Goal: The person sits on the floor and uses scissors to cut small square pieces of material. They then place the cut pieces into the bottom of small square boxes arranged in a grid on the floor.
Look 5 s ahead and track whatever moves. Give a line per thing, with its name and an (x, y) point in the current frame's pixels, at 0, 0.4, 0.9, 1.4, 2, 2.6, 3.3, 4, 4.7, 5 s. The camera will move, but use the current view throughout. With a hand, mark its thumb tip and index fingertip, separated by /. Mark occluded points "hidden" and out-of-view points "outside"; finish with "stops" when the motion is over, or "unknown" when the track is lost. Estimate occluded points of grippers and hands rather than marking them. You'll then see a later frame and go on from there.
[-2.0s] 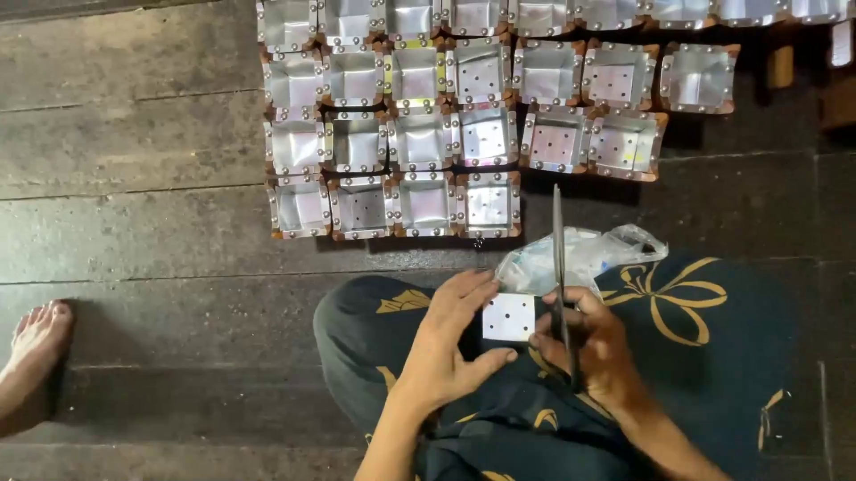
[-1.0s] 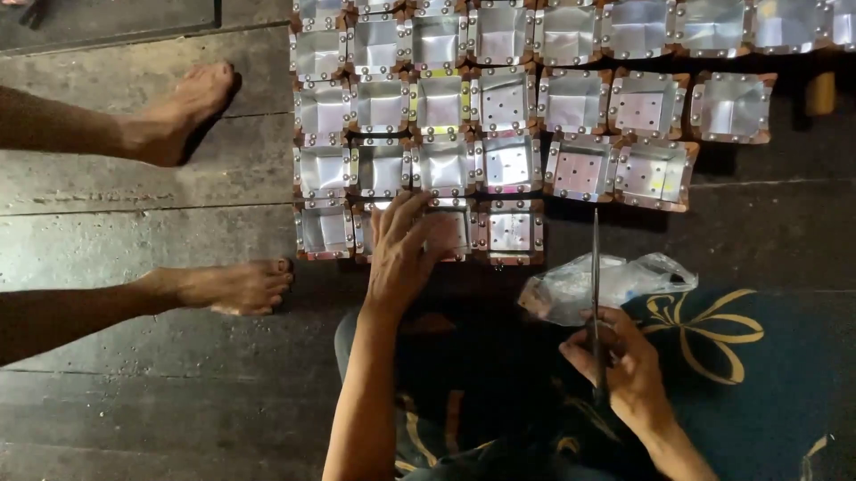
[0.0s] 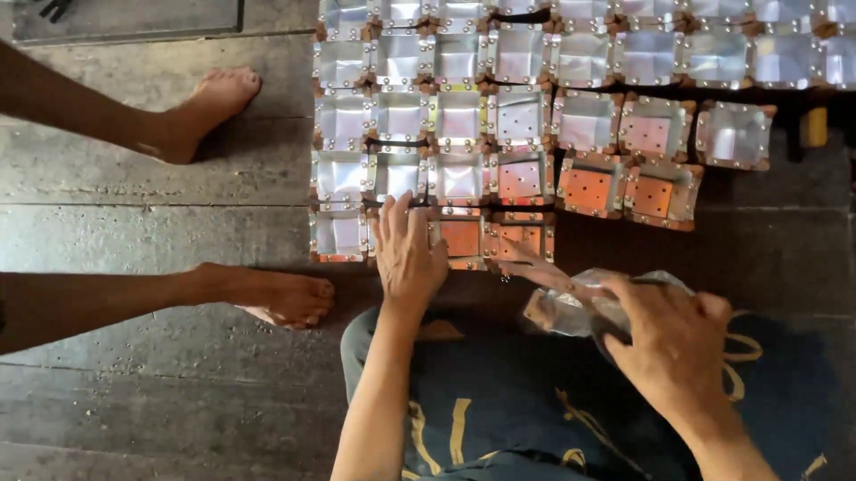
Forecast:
black-handled scissors: (586, 294) (528, 252) (523, 249) (522, 246) (521, 254) (529, 252) (573, 242) (681, 269) (780, 321) (758, 302)
clear plastic bag of metal pieces: (588, 306) (588, 306) (588, 306) (588, 306) (588, 306) (588, 306) (588, 306) (588, 306) (606, 293) (597, 284)
left hand: (434, 238)/(428, 222) (439, 245)/(430, 226) (443, 244)/(431, 226) (440, 245)/(433, 229) (443, 242)/(439, 234) (463, 245)/(454, 239) (469, 245)/(472, 250) (455, 252)/(458, 243) (737, 377)/(716, 338) (621, 304)/(630, 296)
right hand: (614, 327)/(601, 284) (567, 257)/(543, 247) (562, 257)/(539, 240) (570, 246)/(535, 233) (559, 239)/(535, 238) (556, 252)/(541, 231) (610, 260)/(589, 226) (692, 322)/(710, 263) (763, 353)/(799, 324) (746, 339)/(780, 309)

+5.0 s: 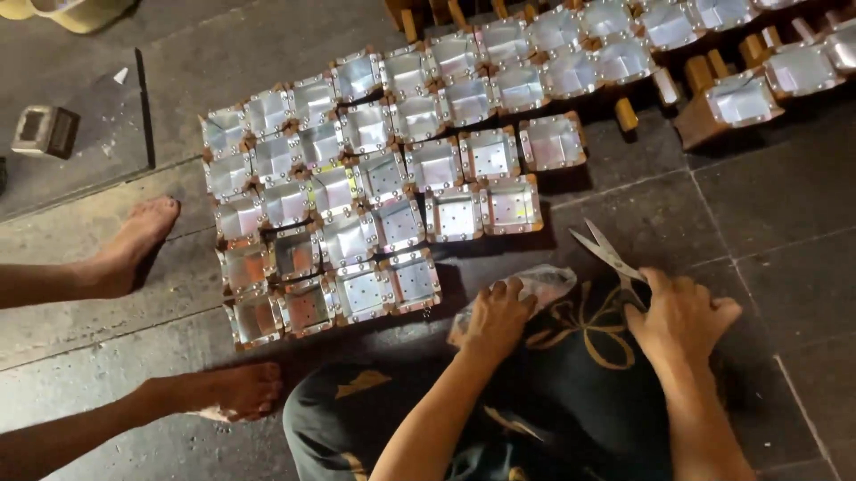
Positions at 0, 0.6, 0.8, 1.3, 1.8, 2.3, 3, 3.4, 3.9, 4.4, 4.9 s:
black-handled scissors: (627, 274) (611, 271) (609, 271) (603, 277) (614, 285) (590, 302) (541, 309) (535, 302) (522, 311) stops
perforated square metal piece with blue corner: hidden hidden hidden hidden hidden (456, 333) (489, 347) (490, 355) (478, 356) (472, 352) (472, 353)
clear plastic bag of metal pieces: (526, 294) (524, 294) (523, 292) (492, 286) (487, 301) stops
left hand: (521, 310)/(527, 301) (519, 314)/(524, 300) (522, 310)/(520, 308) (498, 306)/(500, 301) (453, 312)/(450, 291) (452, 330)/(447, 331) (455, 351)/(452, 327) (473, 362)/(469, 340) (444, 355)/(458, 343) (439, 354)/(448, 333) (451, 360)/(449, 337)
right hand: (630, 309)/(645, 275) (619, 302)/(628, 268) (616, 304)/(627, 269) (611, 308)/(624, 272) (619, 320)/(644, 288) (582, 336)/(589, 310) (514, 356)/(525, 322) (512, 358)/(523, 320) (499, 362)/(516, 326) (496, 359)/(513, 324) (499, 365)/(512, 327)

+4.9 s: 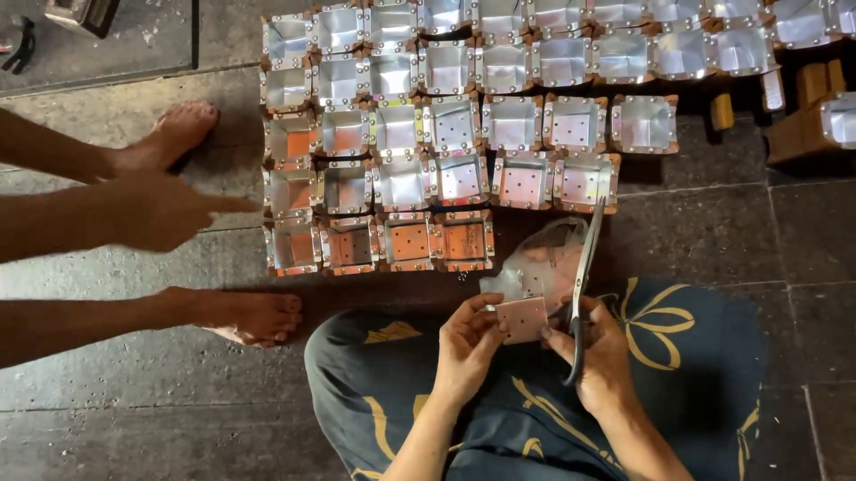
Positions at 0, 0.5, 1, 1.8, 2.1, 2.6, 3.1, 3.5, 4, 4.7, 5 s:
black-handled scissors: (579, 291) (577, 292) (574, 296) (528, 336) (523, 333) (520, 330) (520, 331) (522, 334) (524, 339) (529, 355) (526, 356)
perforated square metal piece with blue corner: (522, 321) (522, 320) (517, 320) (478, 307) (482, 309) (484, 315) (484, 315) (489, 315) (484, 316) (486, 333) (484, 334)
left hand: (505, 324)/(504, 300) (485, 323)/(495, 292) (512, 329)/(519, 320) (493, 315)/(470, 320) (497, 319)/(493, 294) (505, 315)/(507, 308) (505, 317)/(506, 315) (505, 317)/(507, 320) (493, 314)/(490, 304) (497, 333)/(493, 318) (500, 335)/(496, 317)
right hand: (546, 338)/(563, 303) (545, 337)/(563, 301) (548, 332)/(562, 304) (516, 380)/(523, 342) (513, 379)/(524, 341) (508, 383)/(521, 340) (506, 381)/(523, 342) (509, 379)/(525, 346) (517, 384)/(528, 356) (532, 417)/(539, 362) (529, 419)/(536, 364)

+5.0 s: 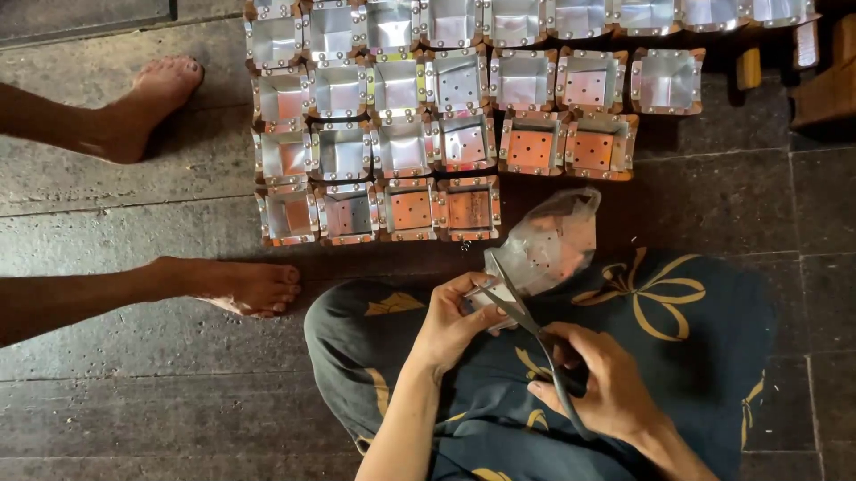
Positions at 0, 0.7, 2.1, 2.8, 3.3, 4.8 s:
perforated square metal piece with blue corner: (490, 306) (486, 305) (491, 314) (494, 318) (496, 320) (489, 339)
left hand: (506, 307)/(502, 289) (506, 305)/(495, 300) (511, 315)/(499, 310) (513, 321)/(505, 319) (513, 322)/(506, 314) (508, 328)/(498, 312)
right hand: (534, 391)/(542, 336) (531, 380)/(543, 344) (535, 371)/(544, 339) (522, 374)/(534, 338) (530, 369)/(540, 343) (541, 376)/(552, 329)

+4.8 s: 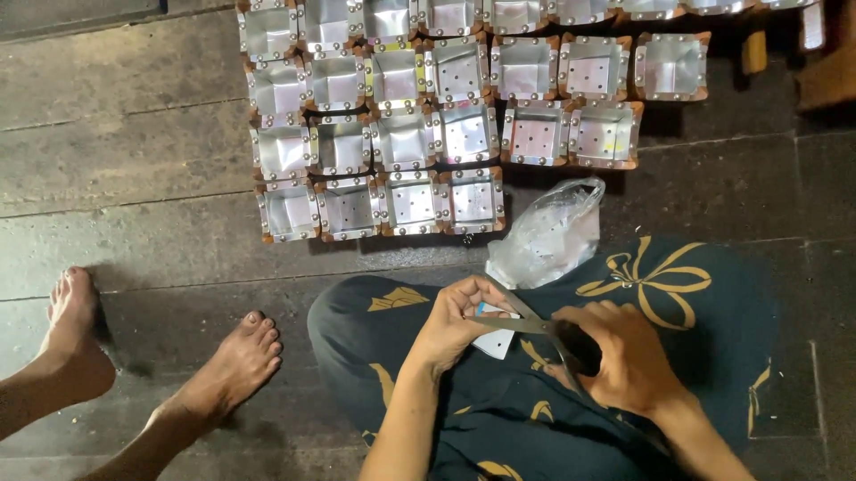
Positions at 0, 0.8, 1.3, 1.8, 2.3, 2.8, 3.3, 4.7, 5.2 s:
black-handled scissors: (542, 326) (545, 334) (565, 310) (532, 324) (543, 327) stops
perforated square metal piece with blue corner: (494, 331) (492, 336) (484, 319) (486, 296) (524, 301) (517, 298) (434, 174) (343, 147) (345, 148)
left hand: (513, 320)/(503, 304) (506, 326)/(507, 294) (492, 302)/(487, 287) (481, 328)/(497, 328) (470, 307)/(474, 294) (495, 300)/(487, 284) (312, 242)/(301, 236) (297, 242)/(280, 241) (298, 241)/(281, 239)
right hand: (547, 367)/(557, 320) (552, 368)/(559, 326) (568, 344)/(583, 304) (548, 347)/(534, 335) (550, 298)/(537, 276) (552, 296)/(540, 265) (452, 176)/(450, 156) (351, 136)/(349, 123) (354, 129)/(359, 115)

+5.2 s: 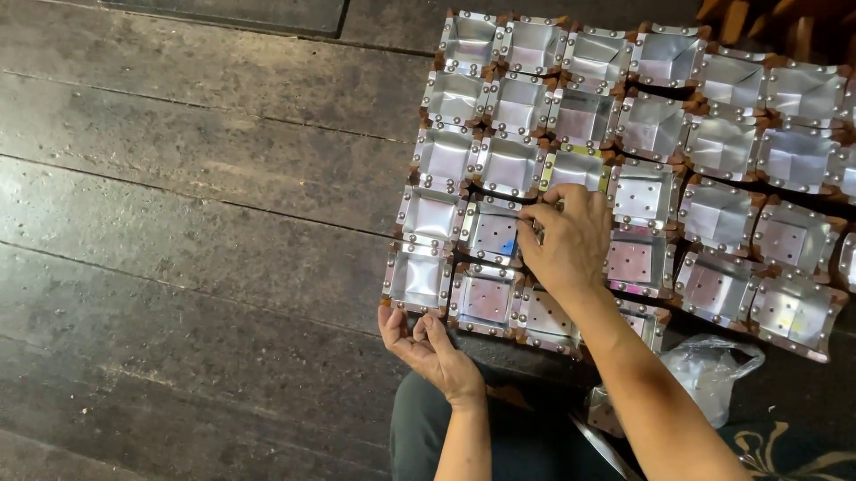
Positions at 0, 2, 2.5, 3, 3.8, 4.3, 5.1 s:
black-handled scissors: (609, 456) (731, 417) (579, 226) (575, 226) (579, 227) (575, 234) (569, 233)
left hand: (425, 322)/(405, 313) (466, 236)/(465, 227) (473, 241)/(475, 228) (476, 242)/(476, 229) (481, 241)/(480, 231) (495, 242)/(493, 230) (481, 243)/(488, 229)
right hand: (517, 222)/(526, 210) (821, 473)/(802, 412) (647, 225)/(590, 208) (636, 216)/(587, 212) (636, 220)/(595, 213) (640, 222)/(597, 222) (641, 230)/(582, 215)

